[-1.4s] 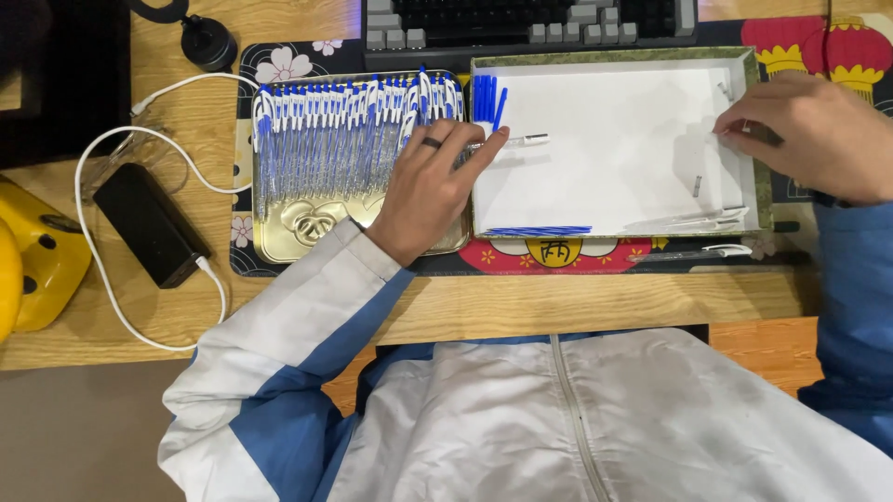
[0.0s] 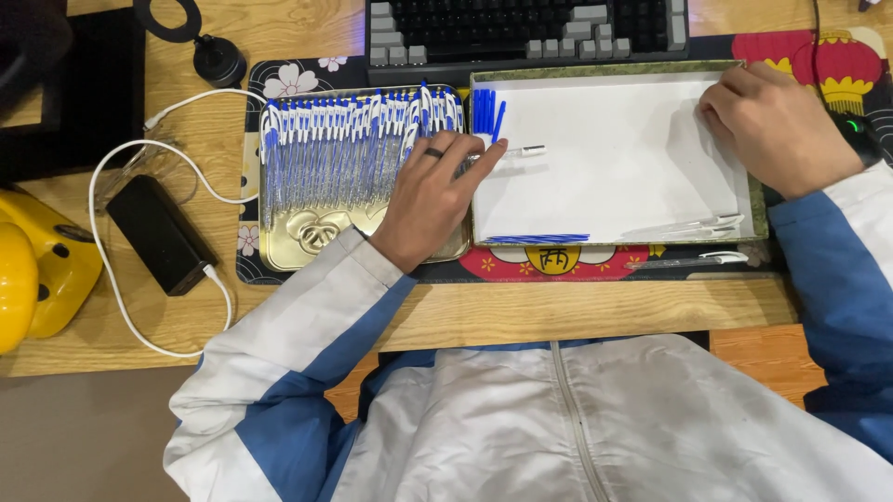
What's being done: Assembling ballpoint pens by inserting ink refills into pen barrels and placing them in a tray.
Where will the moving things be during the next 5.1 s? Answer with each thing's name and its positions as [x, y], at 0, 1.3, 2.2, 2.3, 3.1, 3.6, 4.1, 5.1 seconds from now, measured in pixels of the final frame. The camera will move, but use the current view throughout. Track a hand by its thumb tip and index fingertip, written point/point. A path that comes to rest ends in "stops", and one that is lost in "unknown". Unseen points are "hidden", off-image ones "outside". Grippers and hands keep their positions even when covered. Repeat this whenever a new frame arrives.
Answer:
clear pen barrel with white clip: [502, 153] [595, 158] [672, 222] [672, 222] hidden hidden hidden hidden
clear ballpoint pen with white clip: [407, 146] [407, 146] hidden hidden hidden hidden [396, 140] [478, 171]
left hand: [465, 162]/[501, 143] [503, 179]/[516, 151] [466, 157]/[478, 134] [460, 155]/[468, 132] [397, 163]/[417, 116] [394, 156]/[413, 100] [401, 152]/[404, 92] [496, 173]/[499, 140]
right hand: [705, 107]/[722, 108] [633, 170]/[628, 151] [670, 210]/[658, 191] [669, 210]/[657, 190] [626, 193]/[611, 173] [625, 192]/[610, 174] [625, 192]/[610, 174] [557, 233]/[539, 218]

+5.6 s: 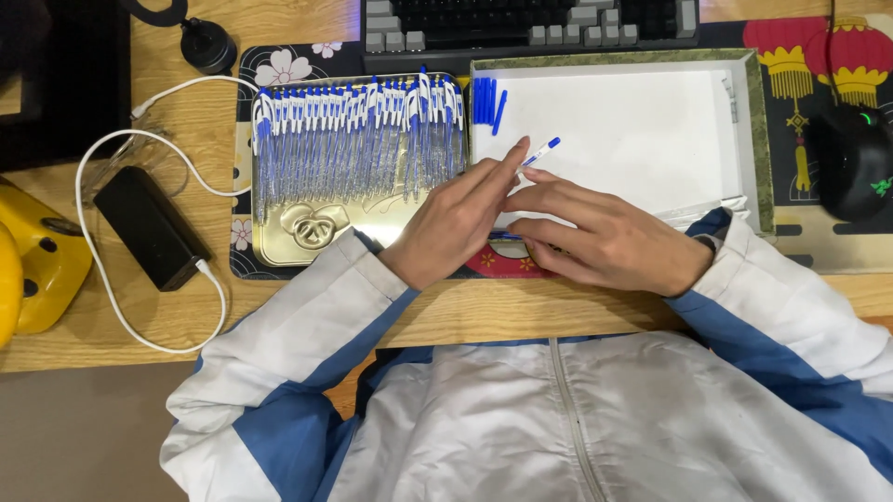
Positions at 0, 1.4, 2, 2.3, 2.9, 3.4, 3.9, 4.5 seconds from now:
clear ballpoint pen with white clip: [518, 170] [518, 164] [534, 190] [531, 200] [489, 173] [491, 171] [493, 168] [498, 167]
blue pen plunger: [553, 144] [545, 128] [571, 165] [586, 141] [611, 97] [522, 117] [506, 103] [500, 100]
left hand: [509, 193]/[524, 146] [495, 186]/[527, 141] [511, 197]/[549, 168] [513, 205]/[555, 180] [477, 184]/[499, 149] [476, 184]/[498, 149] [480, 178]/[503, 145] [491, 175]/[511, 142]
right hand: [523, 242]/[506, 224] [505, 250]/[517, 237] [563, 175]/[563, 230] [571, 166]/[583, 229] [633, 81]/[627, 118] [511, 151]/[538, 133] [507, 124]/[533, 119] [507, 128]/[529, 123]

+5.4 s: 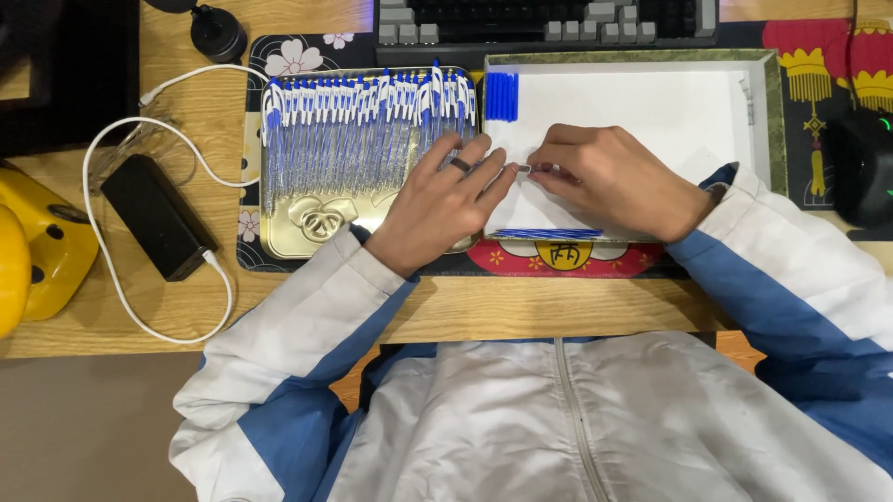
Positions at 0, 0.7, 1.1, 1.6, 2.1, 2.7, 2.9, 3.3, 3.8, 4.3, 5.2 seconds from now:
clear ballpoint pen with white clip: [488, 167] [489, 135] [489, 137] [488, 137] [505, 149] [505, 158] [505, 157] [507, 159] [510, 162] [508, 161] [518, 179]
blue ink refill: [523, 169] [571, 167] [543, 215] [542, 232] [546, 236] hidden hidden hidden hidden hidden hidden
small metal spring: hidden [534, 120] [534, 123] [534, 125] [549, 141] [631, 116] [656, 109] [721, 89] [703, 103] [715, 99] [743, 92]
left hand: [495, 174]/[511, 174] [463, 151]/[498, 122] [471, 155]/[504, 133] [471, 155]/[503, 135] [488, 168]/[518, 153] [477, 163]/[521, 152] [477, 163]/[522, 152] [477, 167]/[521, 155] [471, 172]/[526, 156] [469, 173]/[524, 156] [462, 186]/[534, 172]
right hand: [535, 175]/[535, 168] [590, 180]/[581, 155] [541, 220]/[527, 210] [535, 238]/[501, 213] [542, 190]/[533, 145] [645, 101]/[664, 81] [722, 77]/[741, 68] [753, 59]/[767, 60] [701, 110]/[701, 94] [725, 85]/[713, 82] [596, 192]/[584, 159]

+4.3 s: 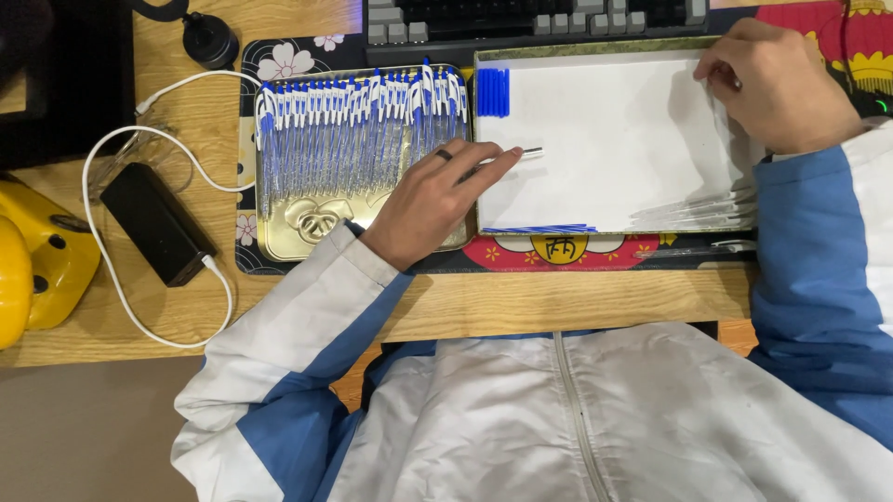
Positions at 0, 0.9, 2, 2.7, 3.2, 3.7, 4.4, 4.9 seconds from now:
clear ballpoint pen with white clip: [498, 156] [510, 174] [652, 160] [673, 205] [678, 209] hidden hidden hidden
small metal spring: [706, 88] [732, 81] stops
left hand: [460, 170]/[513, 151] [455, 183]/[525, 166] [495, 178]/[514, 154] [481, 161]/[494, 139] [451, 147]/[452, 115] [422, 148]/[429, 107] [422, 142]/[412, 104] [430, 143]/[430, 83]
right hand: [718, 72]/[705, 69] [586, 184]/[572, 151] [670, 179]/[656, 156] [681, 202]/[679, 202] [659, 190]/[688, 194] [656, 180]/[678, 188] [657, 174]/[667, 181] [652, 162]/[655, 160]

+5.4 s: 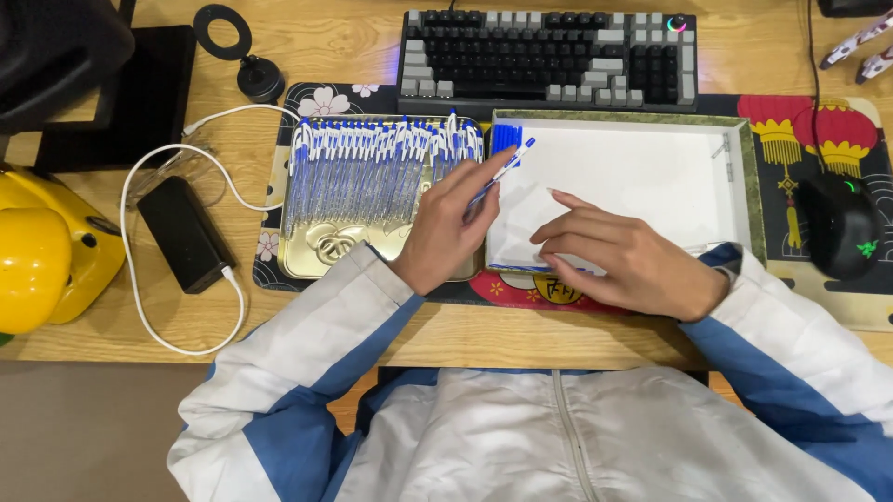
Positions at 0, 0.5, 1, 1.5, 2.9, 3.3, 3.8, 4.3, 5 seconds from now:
clear ballpoint pen with white clip: [500, 174] [512, 195] [512, 193] [521, 206] [514, 185] [517, 188] [528, 204] stops
blue pen plunger: [529, 142] [546, 169] [539, 163] [555, 182] [542, 151] [541, 154] [570, 188] [580, 197] [588, 189]
blue ink refill: [491, 183] [496, 207] [504, 209] [512, 210] [502, 196] [507, 201] [514, 206] [521, 212] [516, 214]
left hand: [498, 189]/[513, 146] [514, 207]/[531, 174] [505, 214]/[525, 173] [514, 216]/[539, 191] [508, 206]/[520, 172] [508, 216]/[524, 179] [510, 211]/[539, 188] [512, 218]/[537, 197] [514, 225]/[532, 199]
right hand: [546, 266]/[540, 255] [514, 269]/[511, 264] [506, 260]/[516, 259] [570, 186]/[567, 228] [520, 248]/[536, 267] [507, 252]/[531, 268] [573, 166]/[584, 232] [592, 166]/[576, 214] [596, 160]/[613, 222]

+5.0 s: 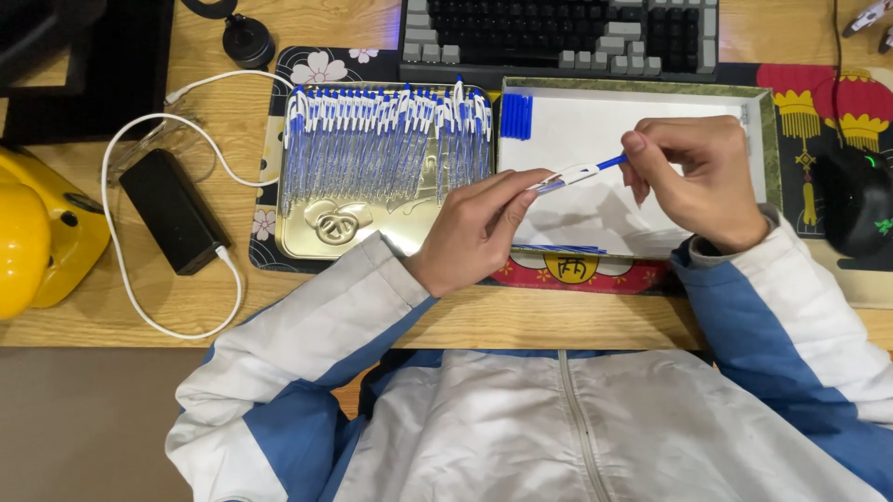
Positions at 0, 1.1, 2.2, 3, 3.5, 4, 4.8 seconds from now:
clear ballpoint pen with white clip: [550, 185] [511, 150] [520, 155] [522, 159] stops
blue pen plunger: [613, 162] [641, 114] [551, 116] [536, 109] [541, 109] [540, 107] [533, 124]
blue ink refill: [541, 188] [578, 118] stops
left hand: [532, 201]/[551, 173] [501, 167]/[513, 141] [504, 171]/[526, 147] [510, 175]/[531, 154] stops
right hand: [624, 130]/[638, 198] [678, 82]/[659, 141] [545, 166]/[555, 151] [543, 176]/[532, 124] [544, 179]/[551, 158] [539, 157]/[545, 111] [539, 160]/[531, 143]

